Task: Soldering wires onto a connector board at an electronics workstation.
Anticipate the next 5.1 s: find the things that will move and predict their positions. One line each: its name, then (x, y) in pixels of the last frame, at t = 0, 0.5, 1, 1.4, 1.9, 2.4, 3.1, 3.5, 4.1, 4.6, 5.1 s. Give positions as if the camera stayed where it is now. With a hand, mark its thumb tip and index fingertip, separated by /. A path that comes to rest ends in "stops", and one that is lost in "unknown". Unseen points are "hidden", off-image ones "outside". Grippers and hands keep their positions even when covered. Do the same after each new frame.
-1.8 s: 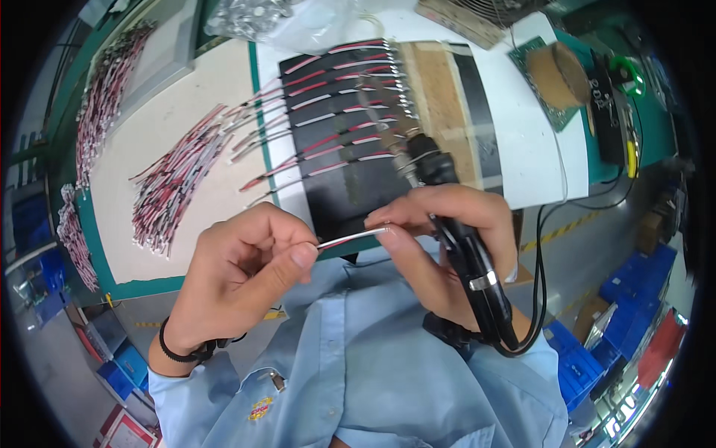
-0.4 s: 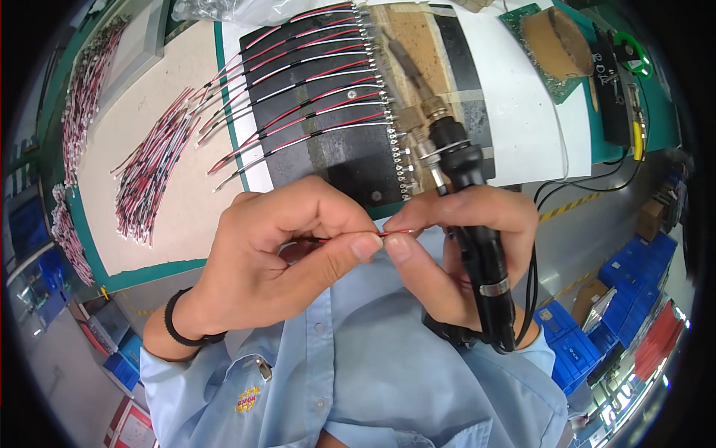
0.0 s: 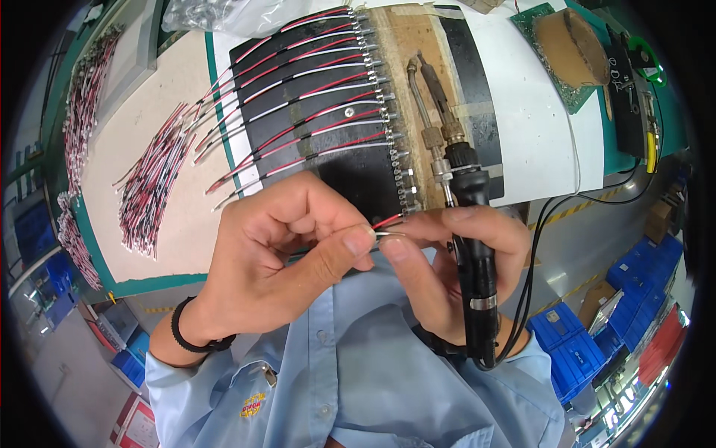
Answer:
black soldering iron with solder feeder: (468, 196) (528, 204) (475, 243) (469, 241) (471, 237) (483, 238) (472, 243) (473, 243) (485, 251) (473, 251) (477, 251)
red and white wire pair: (380, 228) (379, 157) (383, 164) (383, 164) (383, 161) (383, 160) (383, 162) (383, 162) (383, 161) (384, 165) (384, 168)
left hand: (359, 241)/(353, 237) (364, 166)/(357, 174) (368, 173)/(357, 182) (363, 175)/(356, 183) (373, 170)/(365, 179) (372, 168)/(364, 177) (370, 170)/(362, 179) (369, 170)/(361, 179) (369, 170)/(361, 176) (371, 176)/(362, 179) (364, 180)/(359, 184)
right hand: (395, 252)/(433, 221) (515, 311)/(555, 217) (485, 334)/(508, 240) (477, 330)/(500, 240) (488, 332)/(505, 238) (501, 340)/(520, 236) (488, 331)/(507, 244) (489, 332)/(509, 242) (497, 339)/(519, 252) (490, 334)/(506, 249) (491, 333)/(514, 249)

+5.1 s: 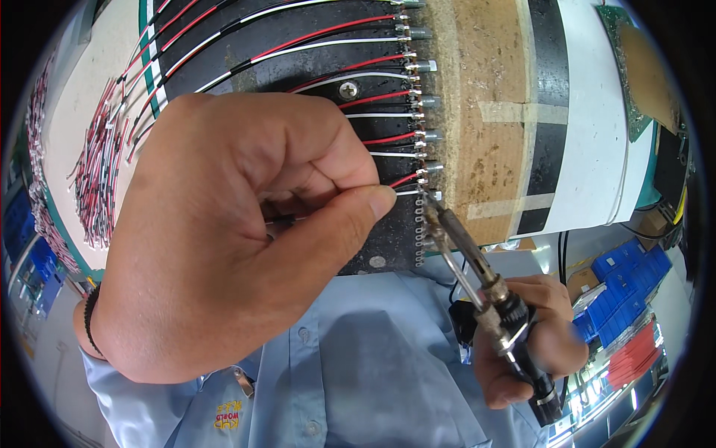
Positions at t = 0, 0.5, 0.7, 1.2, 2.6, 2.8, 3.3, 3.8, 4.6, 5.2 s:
black soldering iron with solder feeder: (502, 314) (500, 309) (513, 313) (598, 229) (595, 311) (549, 378) (457, 379) (491, 340) (536, 284) (505, 328)
red and white wire pair: (402, 187) (403, 184) (401, 186) (398, 178) (244, 208) stops
red and white wire pair: hidden hidden hidden hidden hidden (18, 230) (342, 378) (342, 366) (391, 235) (407, 207)
left hand: (366, 202)/(357, 208) (364, 206)/(350, 212) (364, 205)/(350, 213) (366, 204)/(345, 203) (32, 178)/(32, 160) unknown
right hand: (491, 410)/(547, 334) (487, 403)/(539, 329) (500, 404)/(550, 329) (569, 325)/(622, 193) (562, 394)/(622, 297) (503, 444)/(596, 331) (356, 391)/(406, 390) (381, 362)/(418, 374) (430, 319)/(511, 298) (481, 423)/(538, 352)

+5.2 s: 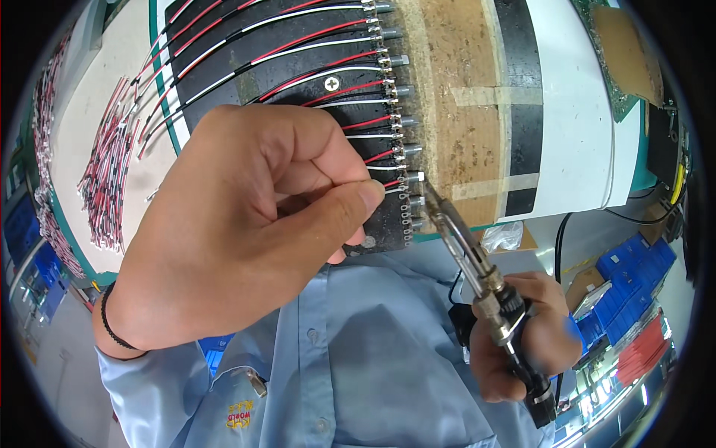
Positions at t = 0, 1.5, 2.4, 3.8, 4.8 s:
black soldering iron with solder feeder: (499, 307) (497, 303) (496, 300) (483, 306) (576, 198)
red and white wire pair: (390, 187) (400, 190) (400, 190) (399, 190) (276, 182)
left hand: (370, 194)/(358, 207) (376, 193)/(364, 203) (376, 198)/(364, 211) (368, 207)/(356, 215) (96, 140)/(71, 115)
right hand: (482, 410)/(534, 327) (487, 406)/(532, 323) (485, 398)/(533, 316) (478, 403)/(523, 325) (568, 257)/(602, 158)

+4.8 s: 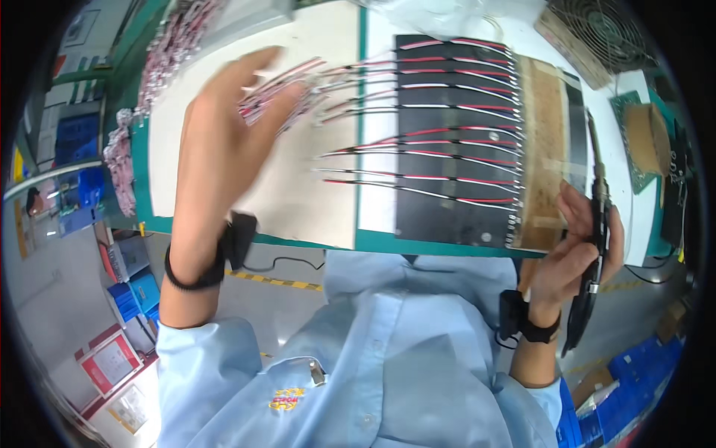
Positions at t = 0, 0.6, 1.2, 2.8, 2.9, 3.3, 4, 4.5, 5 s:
black soldering iron with solder feeder: (600, 222) (602, 217) (551, 267) (559, 269) (561, 266) (594, 273) (544, 306) (543, 302) (554, 312)
red and white wire pair: hidden (233, 87) (447, 278) (498, 275) (499, 274) (500, 254) (501, 223) stops
left hand: (299, 84)/(275, 51) (233, 92)/(233, 86) (452, 288)/(453, 274) (479, 283)/(474, 272) (480, 280)/(475, 270) (495, 220)/(483, 224) (494, 227)/(478, 229) (484, 228)/(470, 229) (496, 224)/(483, 228)
right hand: (597, 252)/(615, 202) (600, 245)/(612, 205) (496, 284)/(542, 257) (497, 290)/(543, 264) (500, 289)/(544, 264) (548, 320)/(597, 273) (536, 376)/(568, 310) (537, 370)/(567, 303) (543, 380)/(577, 314)

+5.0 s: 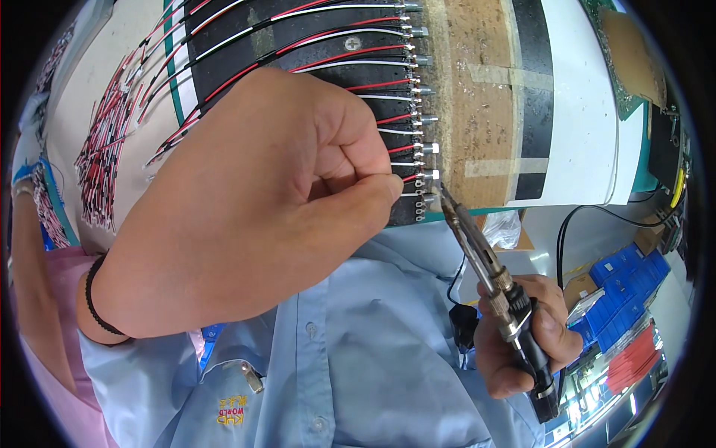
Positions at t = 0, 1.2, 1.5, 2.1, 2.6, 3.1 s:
black soldering iron with solder feeder: (510, 307) (496, 308) (489, 315) (487, 310) (484, 313) (482, 304)
left hand: (396, 189)/(374, 200) (374, 196)/(355, 200) (389, 188)/(374, 197) (366, 191)/(356, 195) stops
right hand: (493, 399)/(544, 316) (484, 399)/(532, 322) (482, 397)/(524, 324) (465, 405)/(501, 323) (473, 384)/(527, 314) (475, 379)/(527, 309)

